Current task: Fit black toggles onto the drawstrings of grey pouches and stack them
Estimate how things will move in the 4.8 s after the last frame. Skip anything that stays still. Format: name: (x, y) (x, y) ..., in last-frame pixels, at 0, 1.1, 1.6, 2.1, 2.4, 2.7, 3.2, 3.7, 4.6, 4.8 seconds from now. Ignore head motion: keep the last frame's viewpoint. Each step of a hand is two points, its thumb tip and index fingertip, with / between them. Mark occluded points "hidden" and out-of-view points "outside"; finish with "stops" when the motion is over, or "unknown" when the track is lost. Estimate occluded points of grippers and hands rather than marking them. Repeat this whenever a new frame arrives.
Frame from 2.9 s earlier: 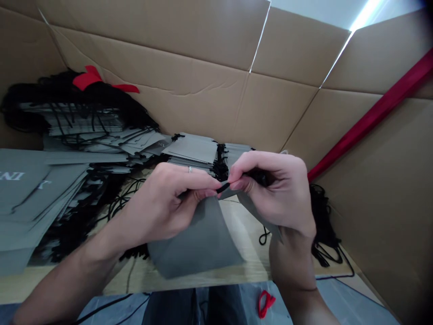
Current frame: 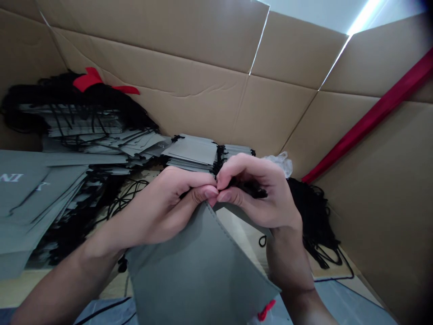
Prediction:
grey INTEX drawstring pouch: (198, 266) (204, 178) (215, 195) (195, 215) (192, 226) (203, 218) (211, 198) (210, 189) (223, 188) (225, 195)
grey INTEX drawstring pouch: (244, 215) hidden (282, 231) (269, 226) (257, 222) (262, 219) hidden hidden hidden hidden
right hand: (212, 210)/(219, 195) (217, 175)/(209, 175) (239, 167)/(247, 181) (229, 171)/(227, 157) (214, 174)/(211, 158) (224, 169)/(230, 170) (227, 173)/(235, 160) (223, 165)/(219, 155) (231, 164)/(229, 158) (230, 172)/(229, 161)

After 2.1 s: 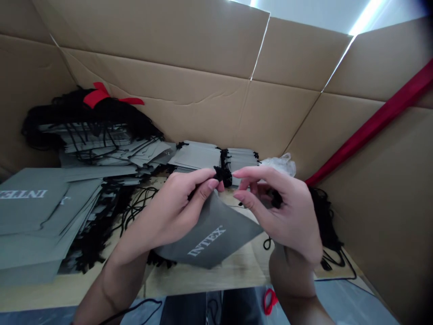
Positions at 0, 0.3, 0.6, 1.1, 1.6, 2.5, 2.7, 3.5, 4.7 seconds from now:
grey INTEX drawstring pouch: (206, 233) (205, 246) (214, 239) (221, 222) (218, 209) (230, 209) (233, 216) (219, 238) (219, 220)
grey INTEX drawstring pouch: (273, 244) (262, 244) (267, 242) hidden hidden hidden hidden hidden hidden
left hand: (218, 181)/(215, 200) (218, 192)/(210, 215) (227, 200)/(230, 196) (224, 186)/(231, 187) (222, 179)/(228, 184) (223, 184)/(228, 177) (223, 189)/(228, 182) (217, 205)/(214, 202) (216, 194)/(222, 195)
right hand: (235, 190)/(233, 177) (222, 195)/(219, 183) (231, 192)/(237, 193) (234, 196)/(241, 187) (229, 183)/(226, 178) (237, 183)/(235, 180) (235, 190)/(235, 183) (222, 200)/(218, 202) (231, 188)/(228, 185)

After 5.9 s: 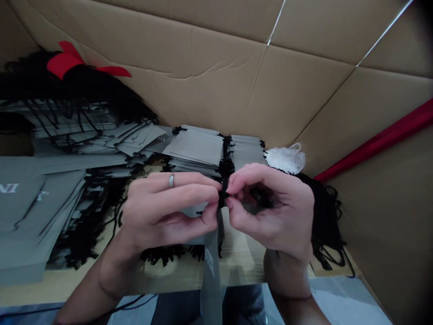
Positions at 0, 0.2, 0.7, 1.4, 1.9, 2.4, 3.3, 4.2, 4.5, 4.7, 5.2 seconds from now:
grey INTEX drawstring pouch: (211, 260) (207, 256) (210, 227) (203, 241) (207, 225) (222, 249) (188, 257) (210, 234) (215, 230) (213, 229) (208, 248)
grey INTEX drawstring pouch: hidden hidden hidden hidden hidden (275, 242) (248, 235) hidden hidden hidden hidden
left hand: (217, 199)/(217, 206) (224, 196)/(225, 185) (227, 194)/(226, 206) (220, 198)/(218, 210) (215, 184)/(217, 196) (218, 193)/(227, 191) (209, 181)/(223, 194) (222, 195)/(222, 211) (219, 192)/(225, 205) (228, 197)/(228, 203) (221, 199)/(220, 212)
right hand: (231, 200)/(231, 198) (233, 191)/(236, 189) (223, 207)/(222, 195) (221, 209)/(226, 189) (231, 186)/(230, 184) (231, 193)/(231, 191) (217, 194)/(229, 184) (219, 210)/(225, 196) (220, 204)/(230, 196) (221, 207)/(231, 201) (225, 206)/(231, 204)

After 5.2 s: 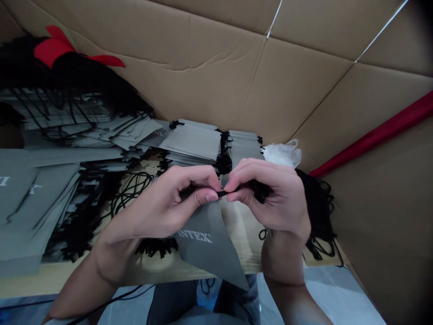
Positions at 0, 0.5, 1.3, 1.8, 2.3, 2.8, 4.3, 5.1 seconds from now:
grey INTEX drawstring pouch: (204, 237) (195, 245) (205, 216) (203, 234) (206, 220) (209, 218) (205, 231) (184, 264)
grey INTEX drawstring pouch: hidden hidden (254, 220) (247, 222) (260, 227) (252, 220) hidden hidden
left hand: (218, 191)/(217, 204) (218, 185)/(222, 192) (216, 181)/(224, 173) (218, 186)/(219, 191) (214, 180)/(213, 193) (213, 184)/(209, 201) (206, 192)/(206, 210) (210, 183)/(192, 204)
right hand: (222, 198)/(227, 196) (215, 200)/(221, 180) (216, 181)/(227, 177) (222, 174)/(231, 179) (214, 180)/(233, 180) (228, 159)/(247, 193) (219, 201)/(227, 198) (219, 189)/(223, 176)

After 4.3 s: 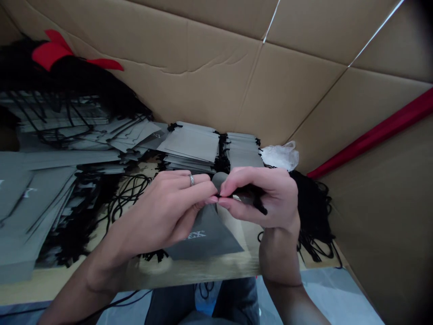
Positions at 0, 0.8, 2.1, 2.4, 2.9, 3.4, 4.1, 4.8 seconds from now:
grey INTEX drawstring pouch: (202, 235) (180, 268) (205, 270) (208, 260) (182, 276) (199, 245) (199, 257) (199, 262)
grey INTEX drawstring pouch: hidden hidden hidden hidden (257, 231) (263, 230) (260, 232) (265, 240)
left hand: (203, 194)/(203, 213) (207, 186)/(189, 208) (244, 201)/(220, 200) (220, 185)/(215, 203) (216, 181)/(210, 181) (212, 179)/(214, 181) (212, 178)/(219, 185) (215, 178)/(218, 185)
right hand: (216, 204)/(224, 201) (216, 192)/(220, 178) (217, 213)/(216, 155) (214, 209)/(213, 167) (222, 180)/(228, 173) (235, 181)/(236, 187) (236, 182)/(232, 191) (231, 185)/(232, 190)

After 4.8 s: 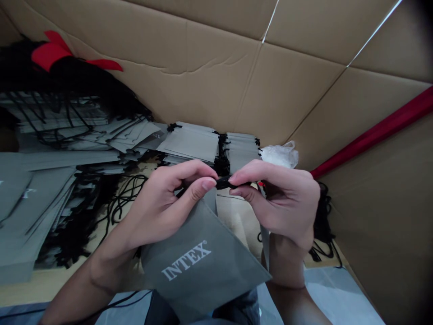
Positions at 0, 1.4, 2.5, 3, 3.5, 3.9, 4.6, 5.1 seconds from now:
grey INTEX drawstring pouch: (198, 262) (202, 251) (211, 222) (213, 228) (222, 237) (217, 256) (223, 263) (221, 258)
grey INTEX drawstring pouch: (265, 239) (250, 231) (261, 234) (264, 240) (268, 246) (271, 250) (266, 242) (257, 231)
left hand: (215, 178)/(217, 185) (220, 182)/(219, 188) (212, 175)/(216, 185) (217, 180)/(219, 184) (211, 190)/(219, 184) (209, 204)/(220, 204) (216, 199)/(213, 204) (225, 194)/(223, 196)
right hand: (231, 184)/(232, 189) (210, 192)/(224, 187) (221, 182)/(231, 180) (228, 180)/(223, 182) (227, 189)/(227, 184) (226, 198)/(225, 195) (225, 201)/(226, 198) (230, 187)/(234, 184)

